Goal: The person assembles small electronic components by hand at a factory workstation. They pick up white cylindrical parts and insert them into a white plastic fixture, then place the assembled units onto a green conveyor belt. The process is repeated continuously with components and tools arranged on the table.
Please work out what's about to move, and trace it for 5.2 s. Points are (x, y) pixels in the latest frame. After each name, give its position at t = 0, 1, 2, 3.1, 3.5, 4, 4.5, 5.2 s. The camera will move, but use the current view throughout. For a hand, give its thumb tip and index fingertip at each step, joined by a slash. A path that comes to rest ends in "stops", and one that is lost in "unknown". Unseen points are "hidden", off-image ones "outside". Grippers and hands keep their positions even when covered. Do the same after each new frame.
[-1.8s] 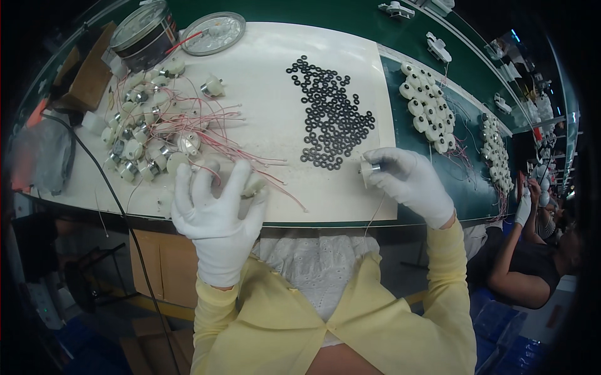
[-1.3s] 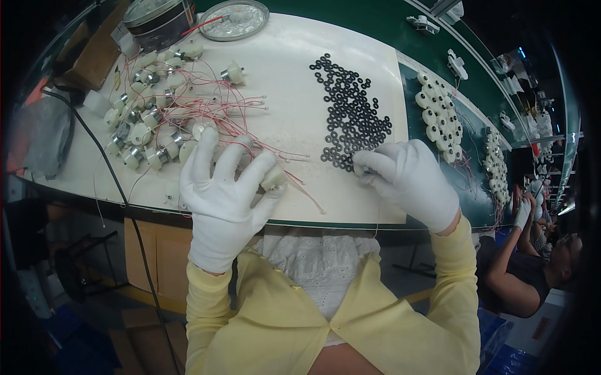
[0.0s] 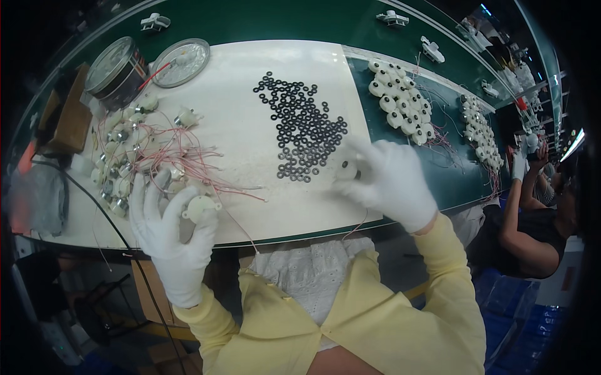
white geared motor with red wires: (348, 171) (434, 125) stops
white geared motor with red wires: (201, 209) (236, 217) (234, 210) (336, 238) (498, 242) (460, 209) (440, 133) (432, 138)
left hand: (201, 208)/(190, 190) (239, 223)/(227, 203) (243, 212)/(226, 195) (229, 224)/(208, 198) (194, 241)/(176, 218) (161, 132)/(150, 106) (178, 108)/(163, 106) (165, 95)/(151, 87)
right hand: (344, 177)/(354, 153) (436, 139)/(433, 115) (437, 134)/(435, 129) (308, 257)/(319, 198) (483, 273)/(509, 206) (446, 204)/(472, 168) (436, 136)/(432, 109) (431, 142)/(428, 108)

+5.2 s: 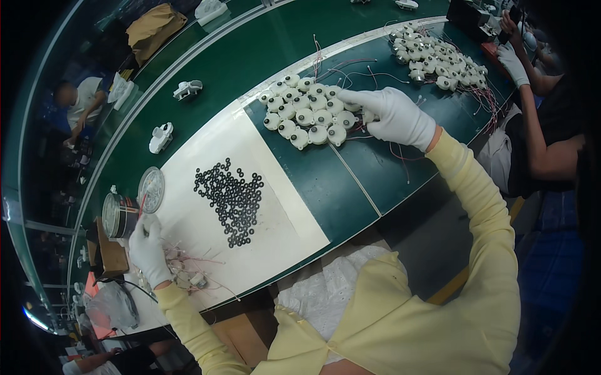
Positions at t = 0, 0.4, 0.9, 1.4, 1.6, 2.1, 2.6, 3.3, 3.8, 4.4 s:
white geared motor with red wires: (369, 116) (368, 116) (373, 112) (404, 101) (419, 116) (329, 196) (296, 173) (284, 171) (281, 174) (317, 201)
white geared motor with red wires: hidden hidden hidden hidden hidden (93, 294) (184, 319) (228, 308) stops
left hand: (153, 219)/(144, 216) (154, 222)/(145, 219) (175, 228)/(166, 228) (177, 229)/(161, 227) (167, 225)/(152, 221) (88, 305)/(92, 288) (168, 338)/(171, 304) (241, 311)/(226, 288) (241, 308)/(224, 285) (240, 303)/(221, 283)
right hand: (374, 120)/(339, 92) (370, 120)/(337, 89) (376, 116)/(344, 88) (389, 116)/(385, 61) (398, 138)/(388, 78) (330, 205)/(318, 185) (286, 173)/(284, 167) (281, 180)/(269, 166) (279, 182)/(267, 169) (317, 210)/(306, 199)

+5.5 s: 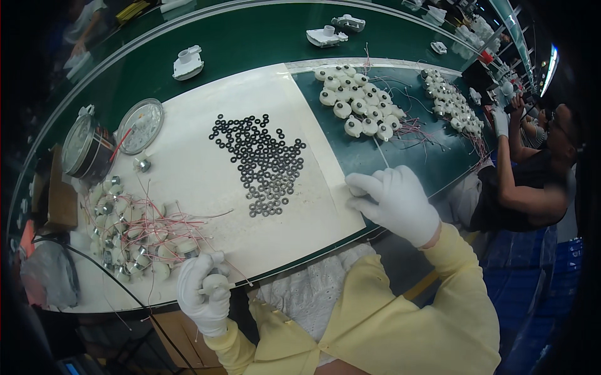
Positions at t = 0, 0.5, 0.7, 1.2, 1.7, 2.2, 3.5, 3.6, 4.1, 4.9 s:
white geared motor with red wires: (357, 191) (365, 138) stops
white geared motor with red wires: (215, 285) (215, 284) (216, 281) (231, 279) (427, 224) (342, 199) (310, 194) (303, 196) (316, 219) (335, 188)
left hand: (225, 287)/(204, 255) (223, 285)/(203, 255) (226, 282)/(204, 251) (244, 282)/(210, 240) (296, 291)/(287, 257) (197, 240)/(181, 226) (217, 234)/(198, 217) (216, 234)/(198, 217) (215, 237)/(196, 218) (207, 238)/(191, 216)
right hand: (357, 197)/(356, 178) (357, 152)/(356, 124) (336, 130)/(334, 91) (305, 236)/(286, 197) (432, 238)/(405, 152) (338, 212)/(319, 185) (304, 201)/(298, 186) (297, 203)/(293, 189) (308, 225)/(317, 212) (336, 192)/(345, 166)

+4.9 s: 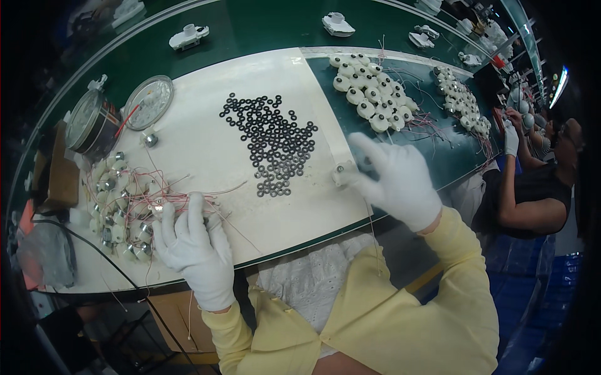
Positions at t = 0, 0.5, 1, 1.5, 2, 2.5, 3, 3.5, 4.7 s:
white geared motor with red wires: (345, 173) (375, 115) (322, 75) (328, 71) stops
white geared motor with red wires: hidden hidden hidden (205, 229) (190, 233) (229, 247) (285, 218) (336, 330) (432, 200)
white geared motor with red wires: (149, 139) (149, 139) (149, 139) (149, 139) (149, 139) (149, 139) (149, 139) (149, 139) (155, 122)
left hand: (211, 218)/(196, 193) (210, 219)/(195, 196) (209, 220)/(196, 195) (205, 224)/(184, 200) (190, 243)/(160, 219) (234, 270)/(211, 247) (177, 232)/(141, 215) (181, 201)/(152, 175) (161, 119)/(138, 137)
right hand: (345, 177)/(356, 152) (358, 128)/(364, 104) (318, 81)/(321, 69) (334, 115)/(334, 81) (229, 277)/(204, 217) (225, 264)/(213, 225) (304, 223)/(255, 181) (391, 294)/(301, 265) (435, 186)/(418, 174)

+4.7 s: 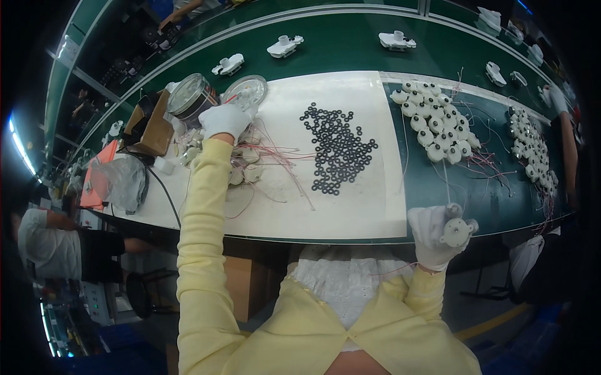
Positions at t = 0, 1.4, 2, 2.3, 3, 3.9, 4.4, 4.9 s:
white geared motor with red wires: (455, 232) (356, 192) (360, 217) (392, 209) (429, 200) (457, 94) hidden hidden
white geared motor with red wires: (250, 112) (296, 232) (298, 238) (291, 238) (276, 236) (273, 236) (269, 227) (370, 208)
left hand: (255, 110)/(233, 120) (305, 220)/(292, 220) (301, 226)/(295, 221) (305, 226)/(294, 217) (290, 226)/(288, 219) (285, 227)/(284, 219) (286, 218)/(288, 207) (367, 208)/(363, 192)
right hand: (472, 226)/(451, 205) (353, 197)/(352, 180) (358, 224)/(363, 209) (396, 203)/(396, 189) (421, 204)/(422, 181) (457, 103)/(443, 86) (450, 99)/(443, 80) (357, 222)/(334, 178)

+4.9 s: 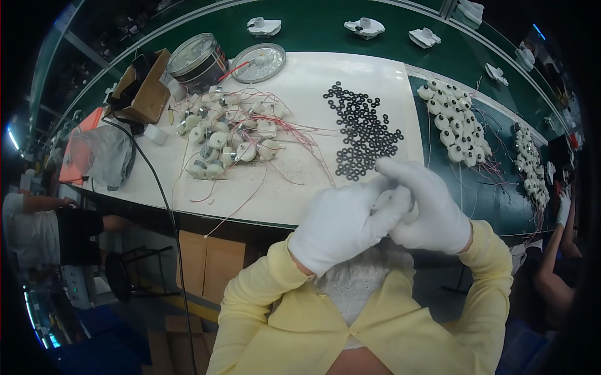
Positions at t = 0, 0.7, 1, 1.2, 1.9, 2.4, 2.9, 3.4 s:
white geared motor with red wires: (396, 201) (435, 227) (405, 187) (402, 187) (401, 178) (394, 171) (394, 181) (395, 180)
white geared motor with red wires: hidden hidden hidden hidden (205, 184) (285, 186) stops
left hand: (403, 201)/(391, 183) (275, 97)/(260, 103) (282, 112)/(267, 107) (292, 119)/(280, 109) (192, 197)/(200, 155) (294, 186)/(282, 168) stops
right hand: (386, 214)/(377, 167) (422, 256)/(399, 199) (408, 198)/(402, 178) (400, 199)/(400, 180) (398, 178)/(397, 169) (394, 174)/(390, 162) (399, 183)/(396, 175) (396, 186)/(394, 174)

